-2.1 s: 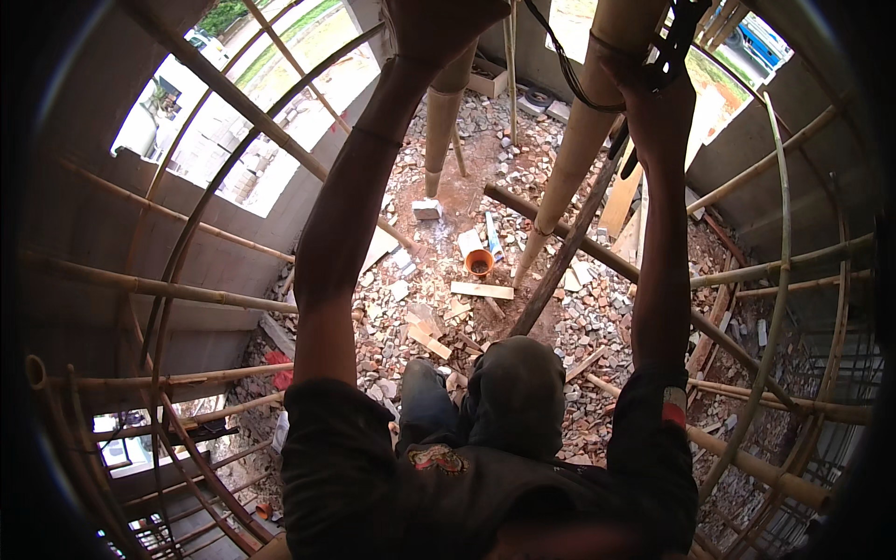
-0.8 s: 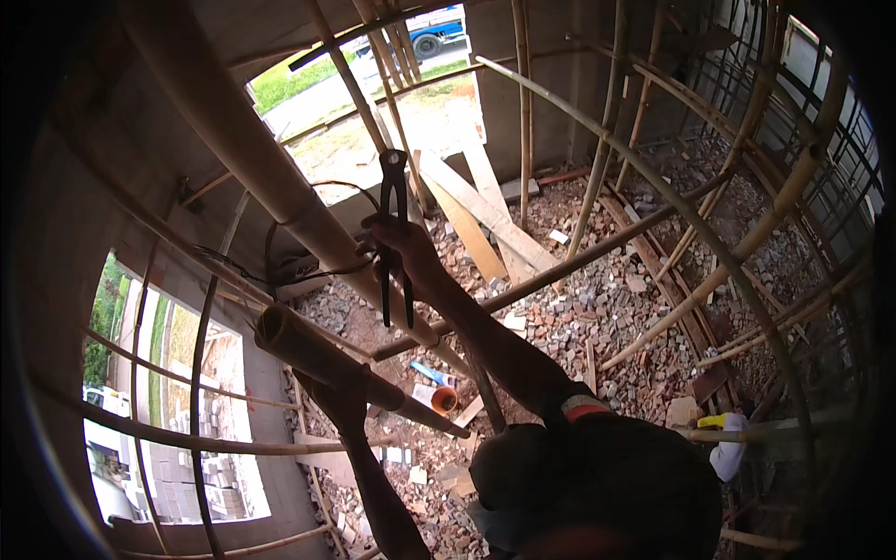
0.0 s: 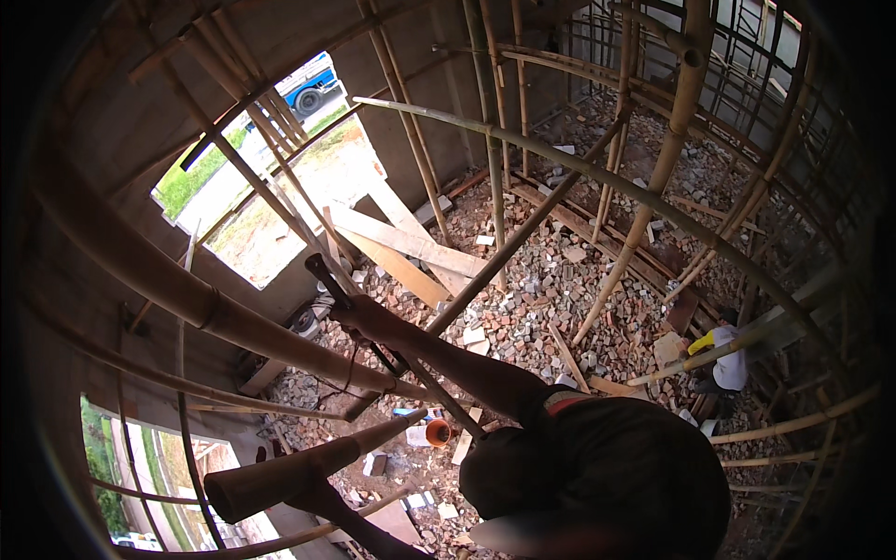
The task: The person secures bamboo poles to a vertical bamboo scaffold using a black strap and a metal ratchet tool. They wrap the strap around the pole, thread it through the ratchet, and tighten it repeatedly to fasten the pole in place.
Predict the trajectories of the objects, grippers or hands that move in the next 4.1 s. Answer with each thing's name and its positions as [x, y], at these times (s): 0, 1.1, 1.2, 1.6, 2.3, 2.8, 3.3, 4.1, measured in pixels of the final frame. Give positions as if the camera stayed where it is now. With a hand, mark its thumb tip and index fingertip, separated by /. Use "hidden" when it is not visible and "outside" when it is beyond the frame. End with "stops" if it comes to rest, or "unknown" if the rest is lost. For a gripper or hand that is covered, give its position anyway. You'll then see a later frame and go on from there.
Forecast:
short bamboo pole: [325, 459] [393, 423] [392, 419] [398, 432] [405, 391] [381, 433] [306, 479] [271, 465]
black metal pincers: [344, 300] [346, 324] [355, 325] [382, 331] [352, 330] [483, 226] [478, 272] [403, 263]
bundle of black tie wire: [350, 364] [299, 324] [312, 325] [321, 323] [302, 318] [377, 215] [371, 238] [352, 261]
left hand: [264, 454]/[281, 446] [421, 405]/[385, 407] [420, 401]/[385, 405] [418, 399]/[385, 406] [419, 402]/[423, 375] [384, 433]/[384, 416] [307, 490]/[317, 483] [276, 471]/[280, 463]
right hand: [334, 312]/[342, 322] [362, 398]/[341, 368] [368, 392]/[355, 366] [384, 399]/[388, 369] [356, 395]/[364, 366] [452, 256]/[458, 233] [472, 313]/[463, 283] [393, 281]/[393, 279]

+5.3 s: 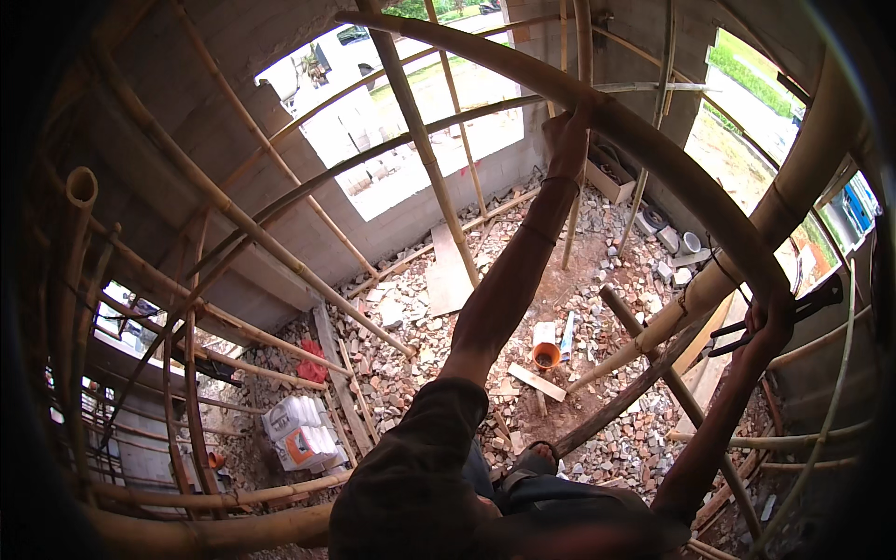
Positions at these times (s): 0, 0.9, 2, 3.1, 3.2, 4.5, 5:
short bamboo pole: [585, 102] [583, 112] [607, 113] [626, 126] [628, 126] [630, 111] [624, 107]
black metal pincers: [787, 312] [787, 311] [806, 300] [811, 305] [813, 304] [822, 276] [807, 246]
bundle of black tie wire: [795, 259] [796, 259] [813, 253] [819, 257] [821, 257] [746, 265] [727, 246]
left hand: [586, 105]/[593, 121] [571, 106]/[576, 134] [559, 93]/[561, 116] [545, 86]/[553, 101] [546, 83]/[554, 98] [554, 79]/[562, 84] [558, 80]/[566, 85]
right hand: [781, 291]/[772, 298] [779, 283]/[769, 300] [784, 267]/[782, 299] [790, 267]/[788, 303] [794, 264]/[792, 302] [798, 256]/[806, 252] [769, 231]/[788, 231]

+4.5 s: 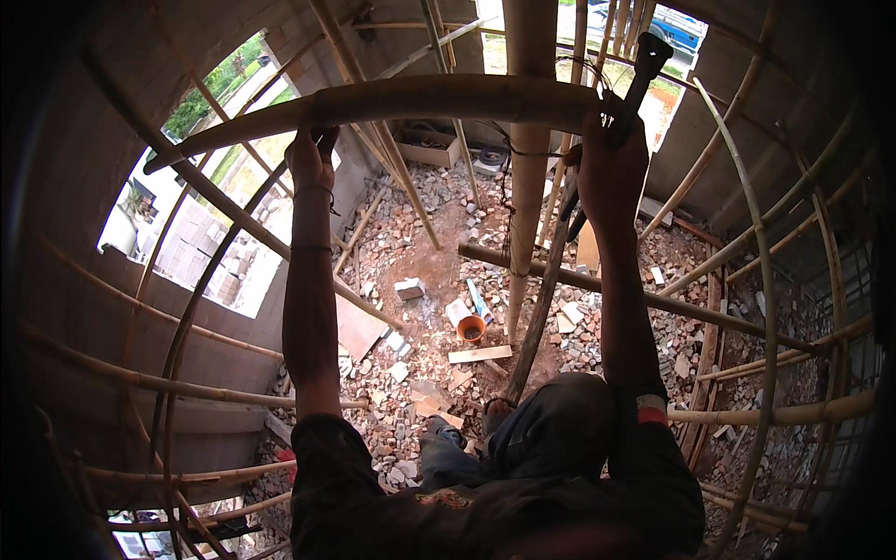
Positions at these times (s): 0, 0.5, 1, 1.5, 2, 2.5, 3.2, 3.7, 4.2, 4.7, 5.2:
short bamboo pole: [364, 102] [359, 102] [359, 102] [348, 118] [359, 141] [372, 153] [378, 151] stops
black metal pincers: [626, 109] [592, 96] [593, 99] [603, 99] [594, 92] [581, 92] [576, 98] [591, 91] [581, 74] [618, 102] [605, 98]
bundle of black tie wire: [539, 153] [510, 150] [514, 147] [524, 138] [524, 136] [519, 140] [514, 146] [522, 150] [536, 149] [550, 147] [516, 158]
left hand: [303, 113]/[314, 111] [307, 111]/[318, 110] [311, 112]/[320, 109] [330, 124]/[343, 117] [345, 144]/[358, 136] [346, 157]/[367, 154] [458, 163]/[454, 144] [499, 105]/[494, 92] [538, 108]/[531, 97] [536, 105]/[533, 93] [511, 141]/[514, 130]
right hand: [585, 111]/[597, 101] [541, 110]/[566, 97] [541, 112]/[567, 95] [549, 105]/[567, 96] [542, 108]/[567, 88] [533, 110]/[553, 99] [531, 128]/[556, 99] [539, 126]/[563, 113] [582, 113]/[603, 104] [560, 126]/[584, 105] [546, 125]/[563, 106]

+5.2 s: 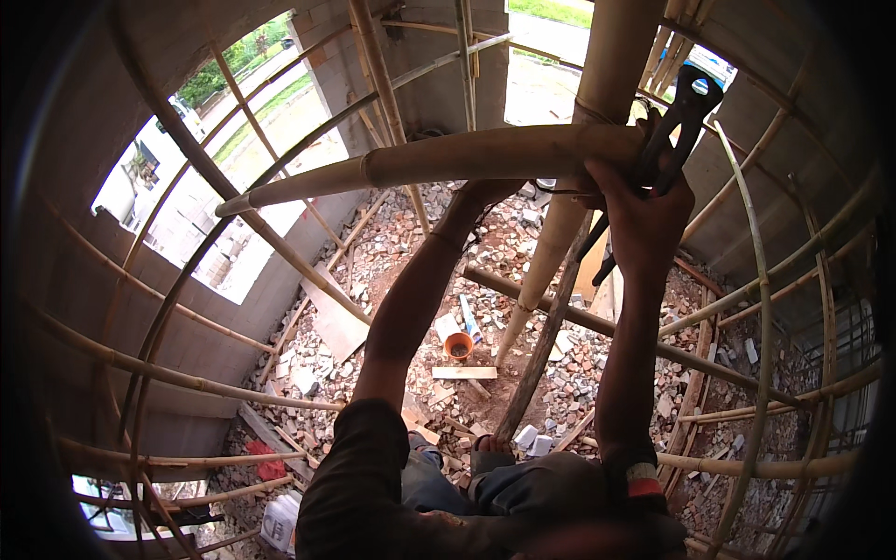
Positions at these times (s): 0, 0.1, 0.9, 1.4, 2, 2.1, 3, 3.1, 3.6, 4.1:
short bamboo pole: [406, 162] [407, 162] [398, 160] [402, 158] [403, 145] [402, 145] [400, 148] [400, 145] [383, 149] [377, 151]
black metal pincers: [665, 147] [662, 149] [643, 133] [640, 130] [654, 111] [658, 110] [636, 128] [638, 124] [627, 125] [625, 123]
bundle of black tie wire: [549, 190] [550, 196] [531, 178] [532, 178] [531, 150] [528, 154] [511, 185] [522, 189] [535, 80] [562, 83]
left hand: [541, 169]/[545, 156] [535, 185]/[542, 167] [532, 181]/[534, 161] [538, 174]/[545, 170] [509, 140]/[534, 161] [515, 139]/[532, 161] [491, 164]/[510, 157] [495, 169]/[507, 157] [492, 127]/[484, 120] [577, 39]/[569, 35]
right hand: [598, 164]/[618, 146] [595, 163]/[616, 148] [614, 137]/[607, 139] [609, 144]/[619, 114] [618, 112]/[612, 109] [624, 109]/[617, 107] [602, 80]/[605, 79] [600, 79]/[603, 77] [598, 89]/[603, 88] [590, 86]/[595, 93]

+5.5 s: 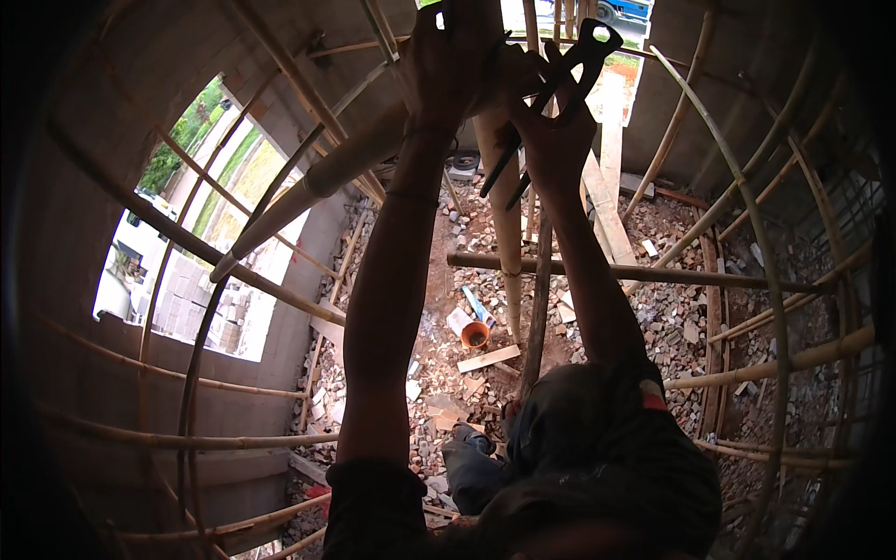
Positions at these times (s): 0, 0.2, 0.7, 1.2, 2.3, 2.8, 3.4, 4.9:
short bamboo pole: [336, 168] [339, 158] [338, 159] [335, 163] [313, 174] [329, 165] [328, 168] [334, 161]
black metal pincers: [557, 91] [564, 86] [567, 90] [545, 100] [538, 88] [555, 78] [507, 26] [516, 12]
bundle of black tie wire: [484, 70] [483, 53] [478, 53] [486, 53] [470, 54] [474, 50] [467, 53] [468, 54]
left hand: [458, 19]/[450, 8] [449, 10]/[446, 11] [404, 8]/[438, 15] outside/[464, 7] [486, 95]/[435, 1] [474, 98]/[443, 23] [464, 117]/[414, 15] [470, 111]/[430, 38]
right hand: [509, 86]/[531, 63] [512, 85]/[547, 50] [504, 82]/[529, 58] [500, 84]/[513, 66] [498, 74]/[508, 60] [550, 62]/[522, 58] outside [489, 29]/[492, 34]

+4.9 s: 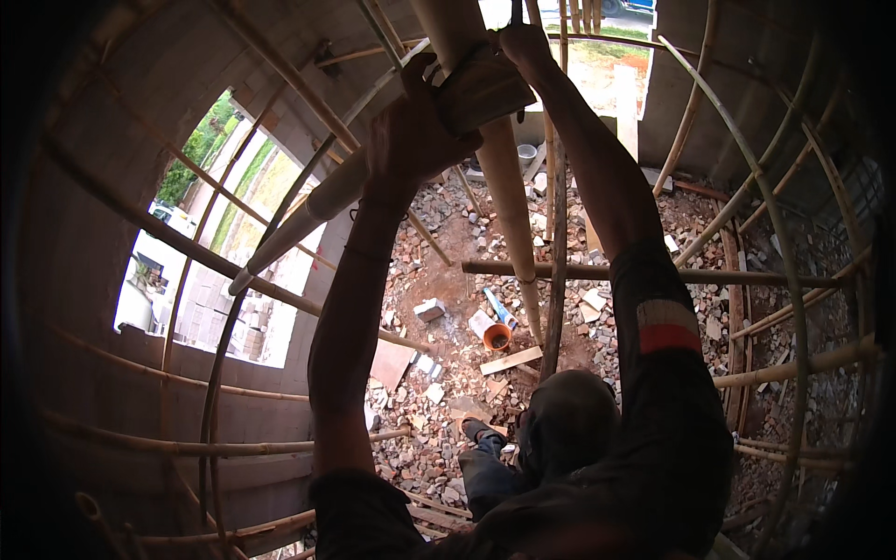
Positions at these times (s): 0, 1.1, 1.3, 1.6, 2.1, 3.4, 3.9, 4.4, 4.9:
short bamboo pole: [336, 190] [339, 190] [342, 188] [344, 186] [344, 185] [361, 176] [356, 179] [358, 175] [352, 182]
black metal pincers: [515, 17] [542, 116] [537, 109] [544, 106] [540, 101] [552, 96] [546, 100] stops
bundle of black tie wire: [468, 67] [485, 62] [486, 62] [484, 64] [485, 68] [465, 101] [461, 114] stops
left hand: [471, 130]/[423, 56] [484, 126]/[456, 60] [491, 123]/[454, 58] [490, 128]/[460, 71] [502, 50]/[484, 48] [442, 140]/[447, 118] [460, 170]/[468, 176] [485, 158]/[501, 153] [480, 169]/[433, 137]
right hand: [488, 37]/[493, 42] [507, 121]/[526, 91] [495, 108]/[513, 93] [503, 104]/[521, 82] [505, 100]/[515, 96] [519, 98]/[538, 122] [513, 100]/[527, 116] [499, 107]/[512, 92] [498, 109]/[506, 90]

